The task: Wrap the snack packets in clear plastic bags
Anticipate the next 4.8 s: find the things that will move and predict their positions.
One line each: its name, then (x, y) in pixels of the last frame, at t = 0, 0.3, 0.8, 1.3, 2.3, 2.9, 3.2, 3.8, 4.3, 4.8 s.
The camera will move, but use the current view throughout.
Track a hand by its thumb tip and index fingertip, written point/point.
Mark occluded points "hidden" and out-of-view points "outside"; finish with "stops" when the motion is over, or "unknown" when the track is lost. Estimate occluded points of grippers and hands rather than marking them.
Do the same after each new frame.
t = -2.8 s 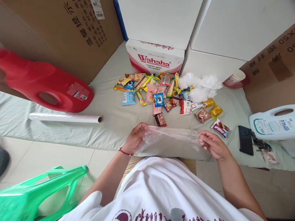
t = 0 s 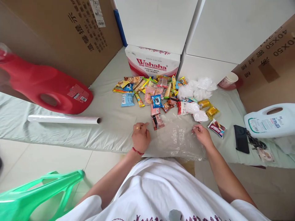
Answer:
green-edged cracker packet: (168, 90) (168, 90) (168, 90) (173, 88) (141, 97) (138, 103) (142, 103) (170, 140) (169, 138) (167, 139)
pink snack packet: (149, 95) (149, 95) (149, 95) (149, 95) hidden hidden hidden (169, 134) (169, 132) (169, 138)
left hand: (145, 130)/(149, 125) (168, 138)/(171, 133) (159, 138)/(163, 131) (159, 139)/(163, 132) (159, 139)/(163, 132) (159, 139)/(163, 133) (159, 138)/(163, 132) (157, 138)/(161, 131) (156, 138)/(161, 131) (155, 139)/(158, 131)
right hand: (194, 126)/(193, 128) (192, 119)/(190, 113) (186, 97)/(185, 96) (171, 85)/(173, 89) (140, 102)/(145, 98) (141, 108)/(143, 99) (143, 107)/(144, 99) (173, 143)/(167, 132) (171, 135)/(167, 127) (171, 141)/(168, 135)

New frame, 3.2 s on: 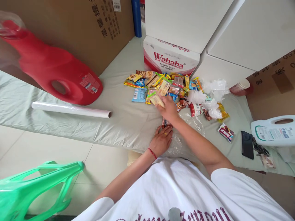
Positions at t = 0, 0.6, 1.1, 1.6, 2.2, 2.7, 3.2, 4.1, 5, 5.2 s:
clear plastic wrap sheet: (187, 140) (187, 140) (187, 140) (187, 140) (182, 143) (181, 133) (185, 134) (188, 137) (192, 133) (196, 133)
green-edged cracker packet: (156, 100) (181, 141) (179, 138) (177, 139) (180, 137) (180, 137) (183, 137) (185, 137) (191, 133) (195, 133)
left hand: (171, 138)/(175, 132) (169, 138)/(173, 131) (168, 138)/(172, 131) (167, 138)/(170, 131) (161, 155)/(165, 155) (152, 128)/(153, 121) (174, 136)/(178, 132) (181, 136)/(181, 139) (189, 145)/(190, 145) (192, 153)/(200, 148)
right hand: (159, 105)/(160, 97) (184, 144)/(180, 132) (183, 136)/(180, 127) (183, 142)/(180, 135) (202, 160)/(196, 157) (199, 121)/(197, 116) (187, 124)/(184, 124) (185, 155)/(181, 150) (199, 136)/(191, 134) (196, 136)/(191, 135)

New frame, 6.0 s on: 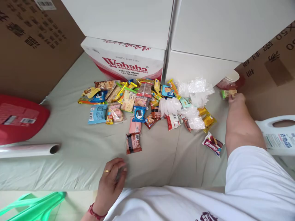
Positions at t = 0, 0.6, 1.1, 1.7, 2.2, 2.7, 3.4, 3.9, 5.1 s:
clear plastic wrap sheet: (206, 114) (229, 92) stops
green-edged cracker packet: (205, 114) (229, 92) stops
clear plastic wrap sheet: (196, 123) (197, 124) (152, 154) (132, 149) (135, 162) (146, 145) (156, 144) (156, 151) (158, 157)
left hand: (123, 169)/(126, 166) (124, 175)/(128, 174) (148, 155)/(148, 154) (116, 160)/(120, 158) (111, 155)/(115, 155) (136, 155)/(145, 161) (149, 150)/(147, 150) (144, 157)/(144, 156) (152, 157)/(148, 157)

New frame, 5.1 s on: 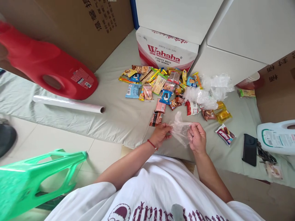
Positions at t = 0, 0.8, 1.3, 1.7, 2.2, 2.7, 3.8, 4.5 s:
clear plastic wrap sheet: (180, 130) (179, 131) (157, 137) (166, 144) (178, 136) (165, 135) (182, 135) (181, 135)
left hand: (176, 128)/(171, 129) (174, 117)/(167, 124) (131, 135)/(129, 140) (146, 131)/(146, 125) (154, 124)/(154, 126) (143, 129)/(142, 134) (160, 136)/(166, 130) (175, 132)/(177, 125)
right hand: (192, 124)/(191, 127) (193, 129)/(191, 131) (182, 128)/(182, 132) (184, 134)/(182, 133) (196, 125)/(194, 125) (177, 134)/(172, 125) (192, 116)/(191, 116) (192, 138)/(187, 132)

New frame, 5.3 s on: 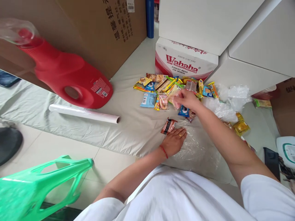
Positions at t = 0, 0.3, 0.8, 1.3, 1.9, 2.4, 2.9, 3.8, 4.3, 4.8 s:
clear plastic wrap sheet: (194, 150) (194, 150) (194, 150) (194, 150) (194, 150) (195, 147) (199, 142) (199, 137) (199, 140) (192, 138)
pink wafer packet: (175, 101) (160, 98) (197, 127) (193, 137) (198, 140) (198, 140) (198, 140) (201, 138) (197, 140) (192, 137)
clear packet of pink snacks: (163, 102) (161, 104) (195, 125) (192, 139) hidden hidden hidden hidden hidden hidden
left hand: (183, 140)/(187, 133) (183, 139)/(187, 135) (179, 137)/(187, 131) (174, 139)/(183, 130) (177, 164)/(181, 155) (176, 153)/(174, 154) (185, 170)/(194, 159) (194, 146)/(201, 143) (193, 136)/(196, 137) (180, 126)/(181, 130)
right hand: (173, 96)/(177, 97) (154, 104)/(164, 94) (192, 130)/(189, 113) (193, 144)/(194, 131) (200, 179)/(197, 161) (216, 167)/(209, 165) (220, 145)/(214, 145) (197, 125)/(196, 121) (201, 136)/(194, 132) (195, 144)/(186, 139)

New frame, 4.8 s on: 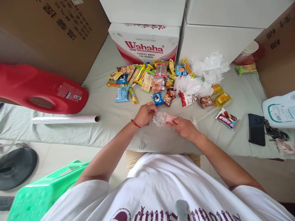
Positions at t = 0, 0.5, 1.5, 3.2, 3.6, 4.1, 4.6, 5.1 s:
clear plastic wrap sheet: (170, 120) (172, 122) (183, 123) (248, 70) stops
pink wafer packet: (171, 120) (170, 120) (184, 125) (248, 70) stops
crumpled clear plastic sheet: (182, 85) (182, 85) (182, 85) (182, 85) (179, 82) (170, 114) (170, 118) (166, 117)
left hand: (154, 112)/(157, 115) (161, 119)/(158, 121) (183, 125)/(181, 126) (145, 136)/(147, 136) (141, 139)/(145, 140) (167, 114)/(166, 114) (158, 114)/(157, 117) (154, 115)/(152, 118)
right hand: (175, 125)/(165, 123) (174, 127)/(164, 125) (185, 130)/(184, 129) (215, 64)/(212, 66) (176, 77)/(176, 77) (168, 115)/(172, 116) (187, 114)/(187, 116) (176, 129)/(171, 129)

